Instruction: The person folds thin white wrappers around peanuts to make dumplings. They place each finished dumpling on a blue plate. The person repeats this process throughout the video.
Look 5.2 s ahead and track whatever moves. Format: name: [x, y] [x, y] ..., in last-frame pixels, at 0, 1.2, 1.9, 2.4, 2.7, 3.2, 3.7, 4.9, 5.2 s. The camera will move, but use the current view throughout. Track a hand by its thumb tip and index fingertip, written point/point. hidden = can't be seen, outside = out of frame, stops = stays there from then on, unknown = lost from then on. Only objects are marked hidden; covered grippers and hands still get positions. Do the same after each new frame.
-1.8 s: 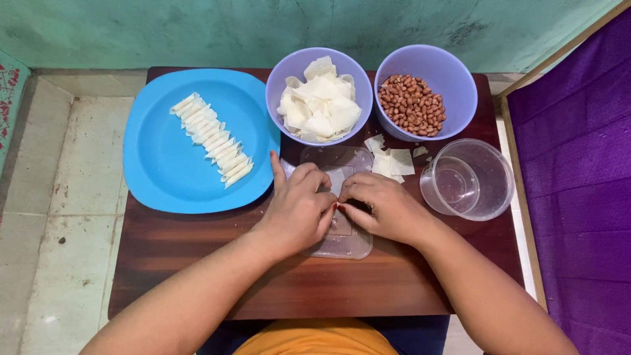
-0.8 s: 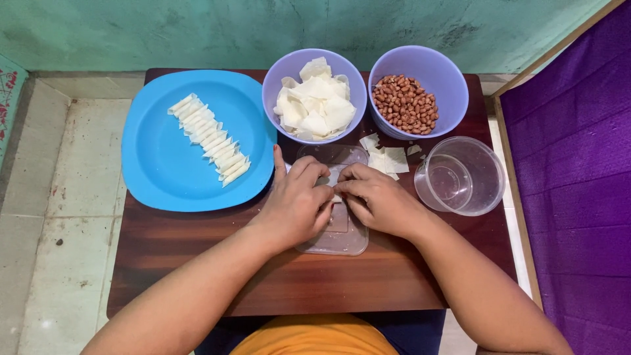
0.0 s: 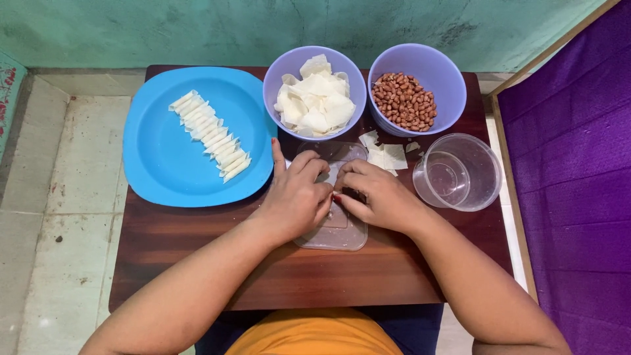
left hand: [329, 194]/[329, 191] [330, 192]/[330, 187] [328, 197]/[330, 190] [329, 195]/[330, 191] [331, 196]/[331, 191] [331, 195]/[329, 188] [331, 194]/[330, 187] [331, 200]/[333, 199] [337, 199]/[351, 186]

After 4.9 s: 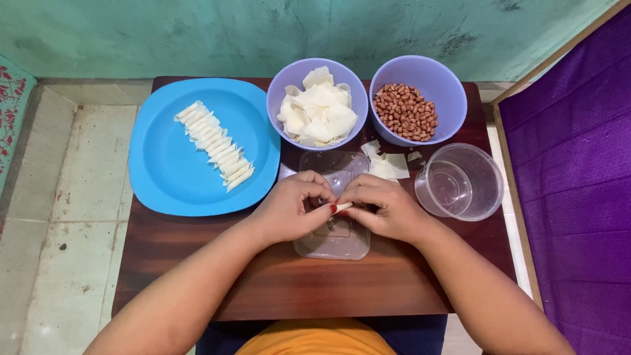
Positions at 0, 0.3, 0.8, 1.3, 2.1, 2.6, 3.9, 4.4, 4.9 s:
rolled white dumpling: [341, 206] [344, 200] [350, 198] [336, 198] [329, 194] [242, 171] [241, 178] [243, 179] [247, 180]
left hand: [331, 208]/[334, 207] [338, 208]/[351, 194] [344, 207]/[347, 199] [339, 201]/[343, 195] [328, 203]/[329, 199] [242, 174]/[238, 171] [238, 185]/[238, 183] [239, 182]/[237, 180] [264, 176]/[233, 152]
right hand: [341, 209]/[336, 205] [344, 204]/[342, 196] [343, 206]/[344, 202] [346, 203]/[345, 193] [347, 203]/[343, 182] [346, 199]/[343, 185] [342, 205]/[343, 198] stops

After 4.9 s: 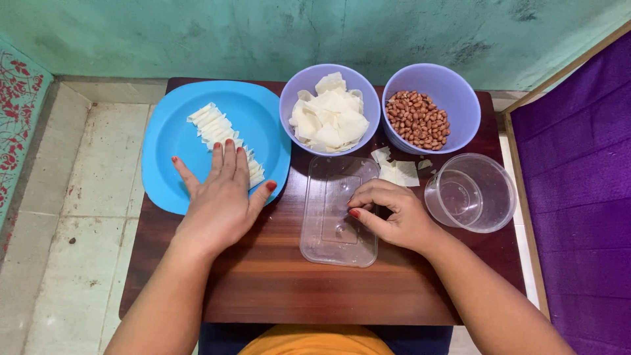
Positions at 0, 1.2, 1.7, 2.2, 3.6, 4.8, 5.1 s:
thin white wrapper: hidden hidden [308, 120] [343, 207] [337, 208] [340, 214] [343, 216]
left hand: [272, 179]/[241, 153] [300, 126]/[304, 115] [309, 121]/[299, 121] [329, 209]/[333, 207] [334, 238]/[319, 227] [344, 255]/[325, 229] [341, 261]/[330, 224]
right hand: [351, 209]/[349, 206] [353, 212]/[350, 212] [355, 210]/[352, 211] [356, 218]/[347, 187] [345, 214]/[345, 206] [351, 218]/[352, 213] [374, 230]/[365, 217]

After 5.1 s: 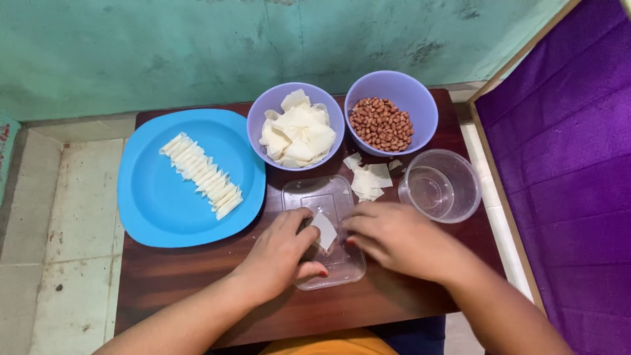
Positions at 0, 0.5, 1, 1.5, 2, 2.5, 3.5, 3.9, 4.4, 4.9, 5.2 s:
left hand: [327, 274]/[311, 239] [326, 276]/[312, 238] [326, 277]/[313, 236] [328, 268]/[313, 233] [321, 257]/[313, 229] [311, 246]/[314, 230] stops
right hand: [352, 242]/[342, 229] [418, 126]/[401, 121] [406, 129]/[397, 137] [402, 132]/[404, 137] [342, 232]/[333, 229] [324, 245]/[320, 245] [325, 245]/[324, 246] [323, 246]/[322, 245] [322, 250]/[322, 244] [323, 242]/[325, 239] [324, 243]/[325, 240]

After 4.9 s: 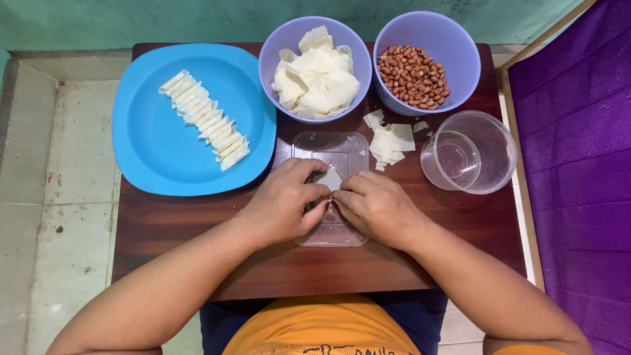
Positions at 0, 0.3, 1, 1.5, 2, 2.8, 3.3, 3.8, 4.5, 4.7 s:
thin white wrapper: [329, 183] [330, 182] [329, 182] [330, 182] [330, 184] [334, 196] [331, 194] [333, 192] stops
right hand: [337, 199]/[338, 197] [338, 200]/[338, 198] [340, 199]/[339, 196] [340, 199]/[340, 196] [338, 200]/[340, 196] [346, 195]/[340, 191] [341, 198]/[342, 194] [340, 197]/[342, 195] [345, 192]/[337, 189] [346, 191]/[337, 188]

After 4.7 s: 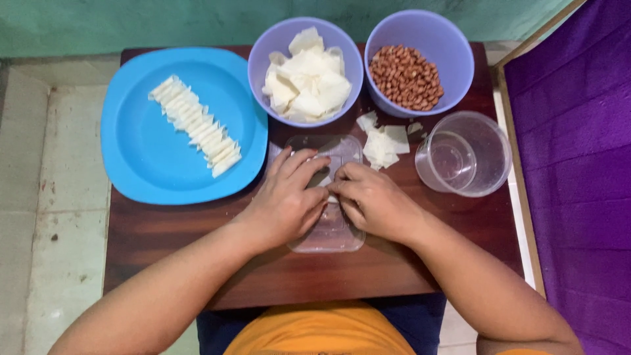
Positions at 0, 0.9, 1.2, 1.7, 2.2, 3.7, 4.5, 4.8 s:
left hand: [326, 201]/[325, 194] [329, 198]/[325, 194] [328, 194]/[324, 190] [327, 195]/[325, 188] [324, 202]/[324, 201] [331, 194]/[335, 174] [331, 194]/[335, 172] [329, 196]/[339, 178]
right hand: [341, 194]/[332, 191] [333, 198]/[334, 192] [337, 198]/[333, 190] [336, 198]/[333, 189] [330, 203]/[327, 197] [335, 200]/[337, 175] [335, 192]/[332, 189] [335, 193]/[333, 191]

